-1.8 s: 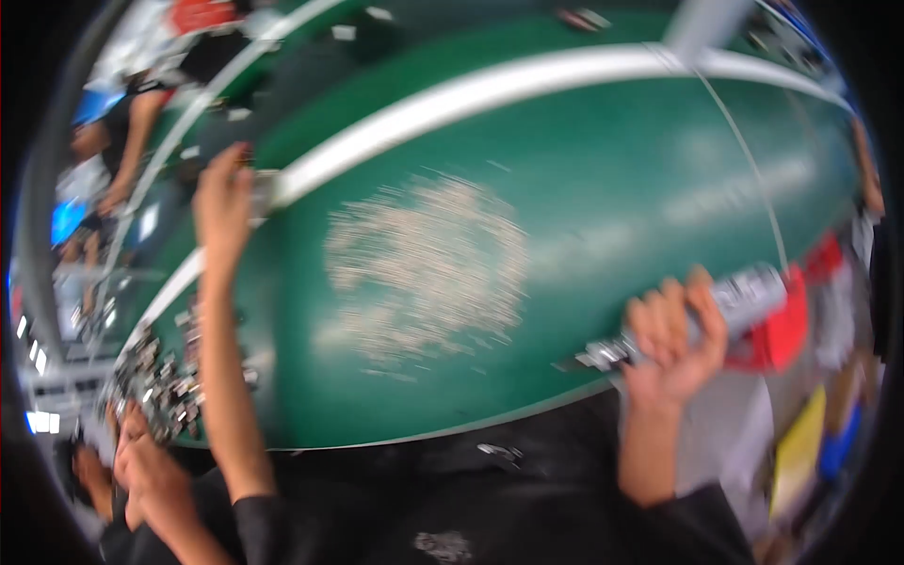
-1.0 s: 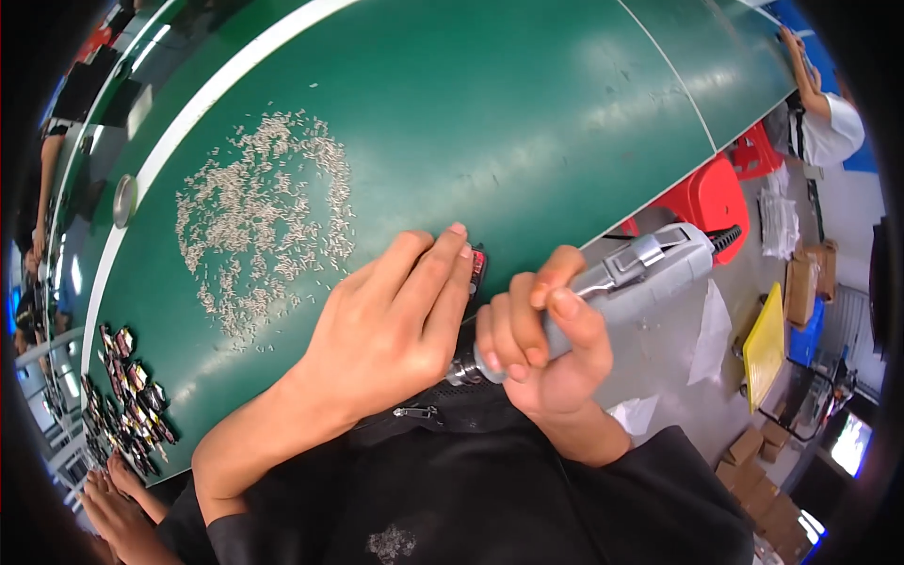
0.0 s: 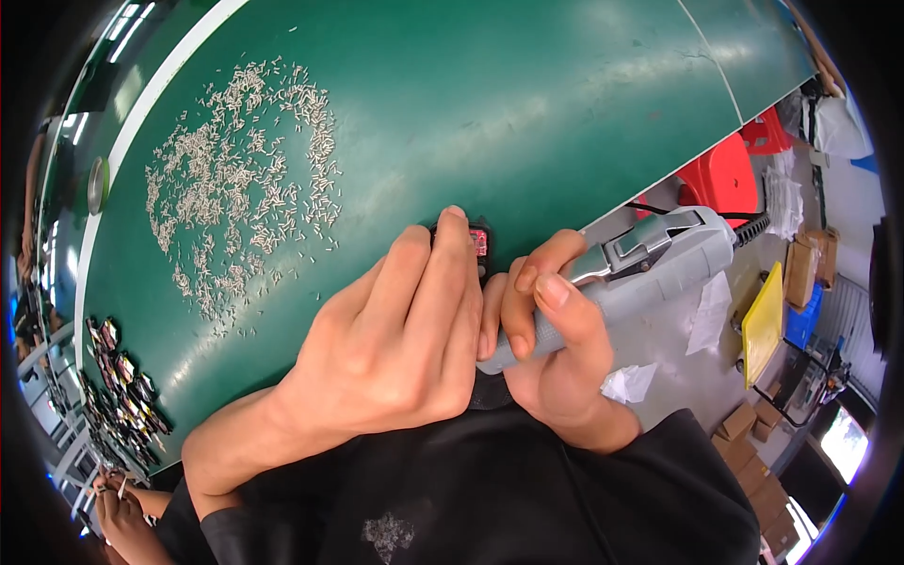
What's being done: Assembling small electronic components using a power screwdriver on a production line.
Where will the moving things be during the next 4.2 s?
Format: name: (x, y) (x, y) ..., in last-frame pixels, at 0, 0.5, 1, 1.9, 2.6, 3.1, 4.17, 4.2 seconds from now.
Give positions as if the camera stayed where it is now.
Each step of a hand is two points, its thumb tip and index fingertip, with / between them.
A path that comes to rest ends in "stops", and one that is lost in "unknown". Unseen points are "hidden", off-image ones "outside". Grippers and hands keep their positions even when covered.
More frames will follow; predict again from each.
grey electric screwdriver: (614, 287) (684, 273) (671, 217) (671, 191) (628, 154) (627, 155) (633, 157) (634, 158)
small black module with red circuit board: (477, 246) (477, 264) (484, 267) hidden hidden hidden hidden hidden
left hand: (439, 282)/(436, 249) (420, 296)/(456, 241) (419, 297)/(453, 243) (419, 316)/(446, 255) (136, 242)/(128, 224) (151, 217)/(147, 210) stops
right hand: (555, 276)/(528, 283) (701, 248)/(658, 263) (798, 145)/(731, 159) (748, 245)/(695, 205) (649, 111)/(633, 128) (651, 114)/(637, 130) (658, 109)/(644, 125) unknown

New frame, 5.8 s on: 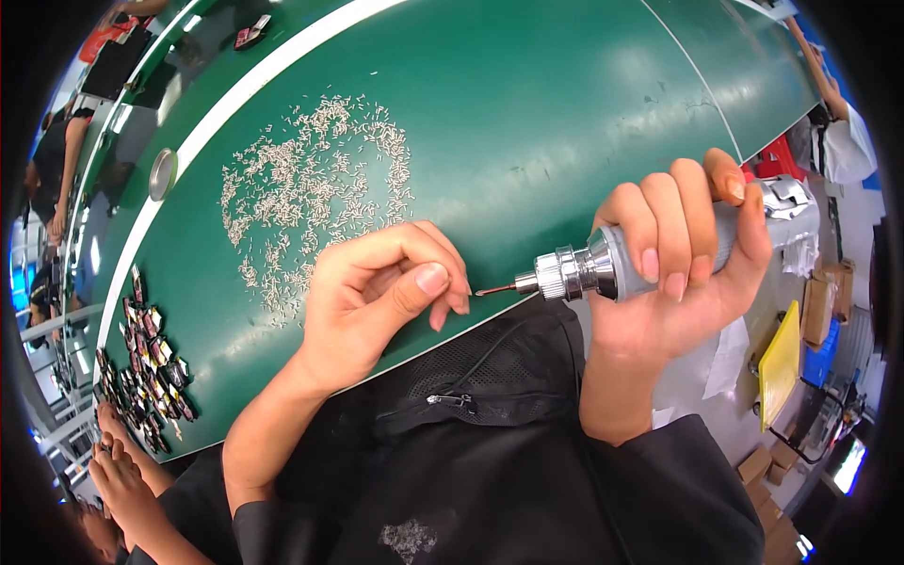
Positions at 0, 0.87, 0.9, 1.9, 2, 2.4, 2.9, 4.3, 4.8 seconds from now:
grey electric screwdriver: (678, 246) (663, 269) (664, 271) (649, 192) (646, 194) (650, 193) (671, 274) (635, 278) (731, 256)
small black module with red circuit board: (251, 34) (251, 34) (251, 34) (251, 34) (251, 34) (196, 40) (525, 247) (538, 262) (532, 273)
left hand: (443, 270)/(452, 290) (448, 273)/(462, 299) (448, 275)/(463, 299) (189, 96)/(184, 95) (205, 90)/(186, 82) (211, 83)/(209, 62) (486, 271)/(536, 230) (500, 278)/(525, 234) (484, 289)/(518, 245)
right hand: (757, 190)/(740, 196) (771, 224)/(738, 231) (773, 230)/(740, 236) (666, 157)/(653, 166) (659, 156)/(645, 168) (660, 158)/(644, 171) (685, 248)/(670, 258) (581, 283)/(575, 287) (796, 225)/(758, 238)

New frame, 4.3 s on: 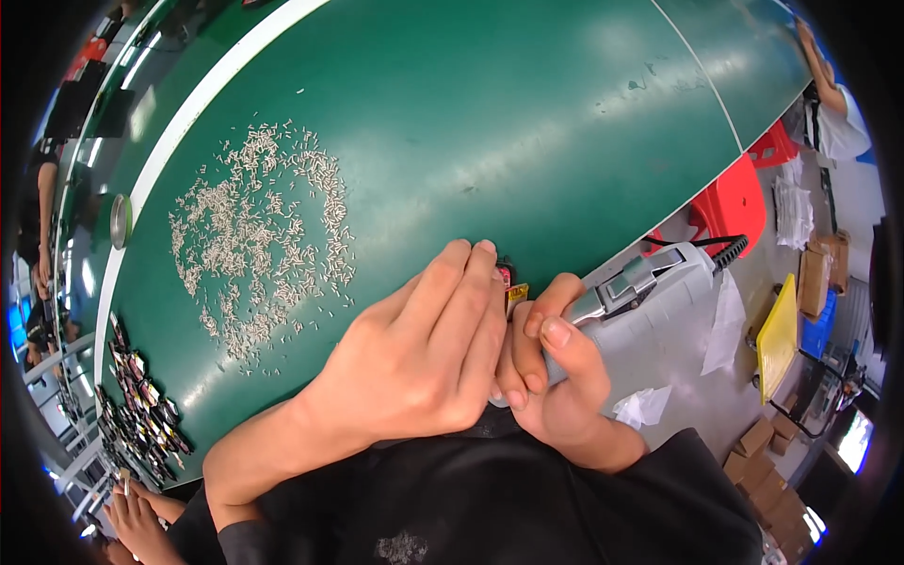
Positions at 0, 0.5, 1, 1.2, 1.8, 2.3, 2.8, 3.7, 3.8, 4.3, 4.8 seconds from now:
grey electric screwdriver: (614, 314) (733, 312) (698, 242) (687, 239) (677, 254) (648, 267) (659, 177) (632, 194) (635, 199) (678, 267) (678, 304)
small black module with red circuit board: (506, 285) (500, 302) (501, 301) (501, 302) (501, 304) (496, 292) (132, 275) hidden hidden hidden hidden
left hand: (459, 314)/(482, 268) (444, 324)/(477, 279) (446, 328)/(472, 286) (450, 330)/(474, 286) (453, 330)/(476, 285) (453, 333)/(472, 290) (157, 281)/(139, 256) (161, 250)/(154, 250) (165, 250)/(160, 250) (405, 295)/(401, 283) (418, 313)/(415, 324)
right hand: (550, 322)/(543, 326) (819, 278)/(770, 295) (778, 181)/(709, 212) (779, 180)/(708, 205) (768, 181)/(683, 230) (654, 263)/(615, 250) (701, 116)/(670, 122) (647, 147)/(632, 160) (651, 148)/(635, 166) (737, 198)/(716, 213) (787, 241)/(763, 258)

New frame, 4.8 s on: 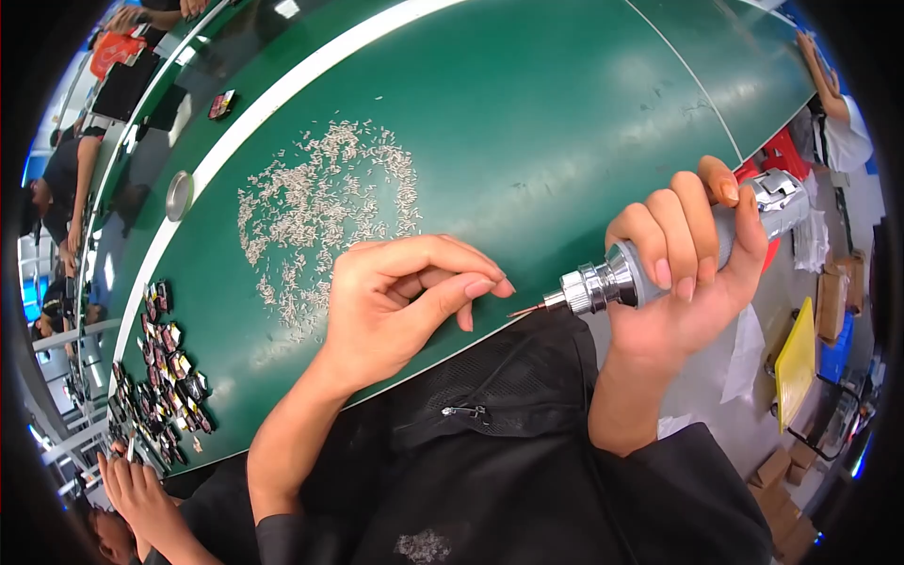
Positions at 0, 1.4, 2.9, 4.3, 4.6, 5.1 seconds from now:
grey electric screwdriver: (678, 250) (665, 221) (622, 277) (701, 235) (677, 206) (639, 204)
small black module with red circuit board: (222, 105) (222, 105) hidden (532, 275) (532, 275) (539, 277)
left hand: (475, 273)/(471, 286) (503, 286)/(500, 280) (546, 265)/(543, 210) (493, 302)/(508, 260) (493, 308)/(513, 262) (502, 308)/(513, 265)
right hand: (754, 192)/(734, 203) (709, 170)/(694, 174) (719, 217)/(707, 222) (766, 200)/(719, 214) (756, 157)/(699, 173) (717, 131)/(657, 175)

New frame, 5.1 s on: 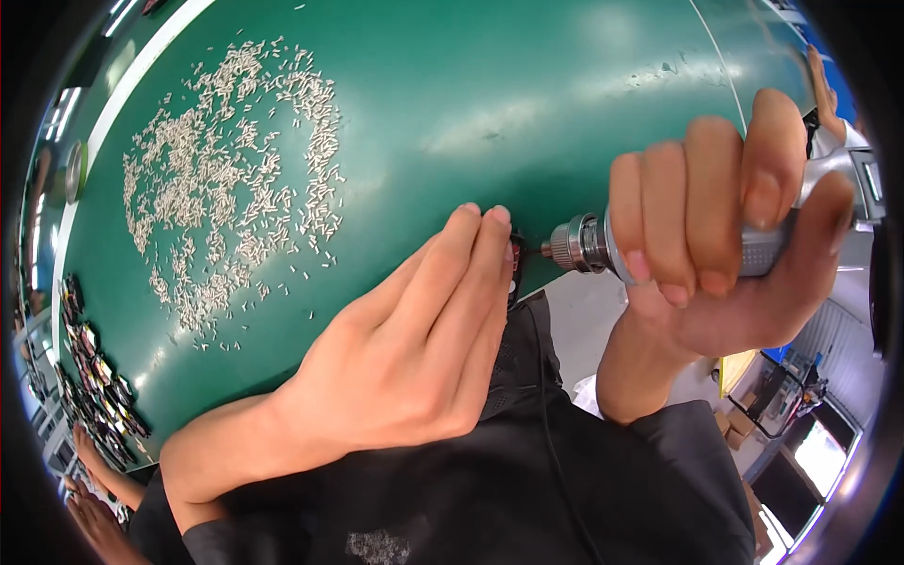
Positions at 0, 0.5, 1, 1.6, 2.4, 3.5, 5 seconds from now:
grey electric screwdriver: (713, 230) (776, 230) (687, 200) (676, 199) (681, 197) (730, 303) (678, 202)
small black module with red circuit board: (162, 1) (162, 1) (162, 1) (162, 1) (162, 1) (162, 1) (83, 104)
left hand: (459, 302)/(479, 249) (471, 316)/(491, 253) (88, 260)/(81, 243) (125, 174)/(124, 154) (145, 170)/(141, 175) (391, 325)/(406, 332) (81, 113)/(80, 105)
right hand: (841, 186)/(763, 208) (811, 283)/(761, 216) (723, 164)/(692, 158) (712, 164)/(685, 166) (706, 154)/(683, 164) (852, 255)/(848, 278) (696, 156)/(680, 170)

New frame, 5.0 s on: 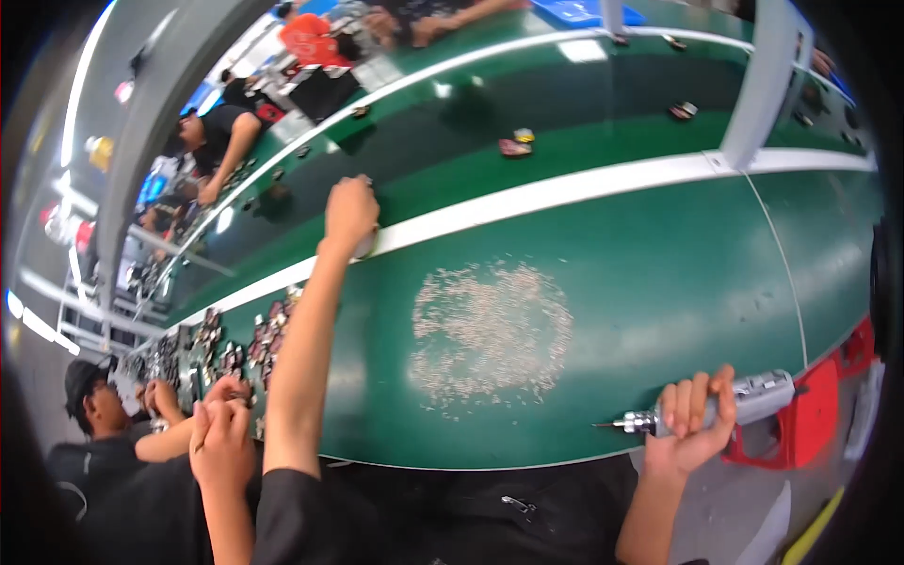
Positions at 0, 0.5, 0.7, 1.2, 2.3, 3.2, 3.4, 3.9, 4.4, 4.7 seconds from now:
grey electric screwdriver: (713, 407) (693, 465) (685, 459) (680, 457) (735, 423) (708, 399) (713, 392) (703, 393) stops
small black module with red circuit board: (367, 182) (627, 410) (629, 410) (633, 414) (632, 425) (638, 421) (631, 415) (375, 304) hidden hidden
left hand: (371, 193)/(370, 185) (593, 421)/(627, 396) (599, 423)/(628, 396) (604, 424)/(622, 403) (596, 430)/(618, 411) (596, 434)/(625, 412) (587, 443)/(612, 415) (361, 315)/(361, 293) (424, 281)/(429, 269) (420, 278)/(427, 271)
right hand: (729, 380)/(718, 389) (701, 456)/(686, 459) (678, 453)/(663, 457) (646, 447)/(641, 447) (798, 402)/(759, 404) (748, 381)/(716, 391) (724, 387)/(706, 390) (714, 378)/(698, 381) (715, 374)/(702, 380) (720, 372)/(705, 379)

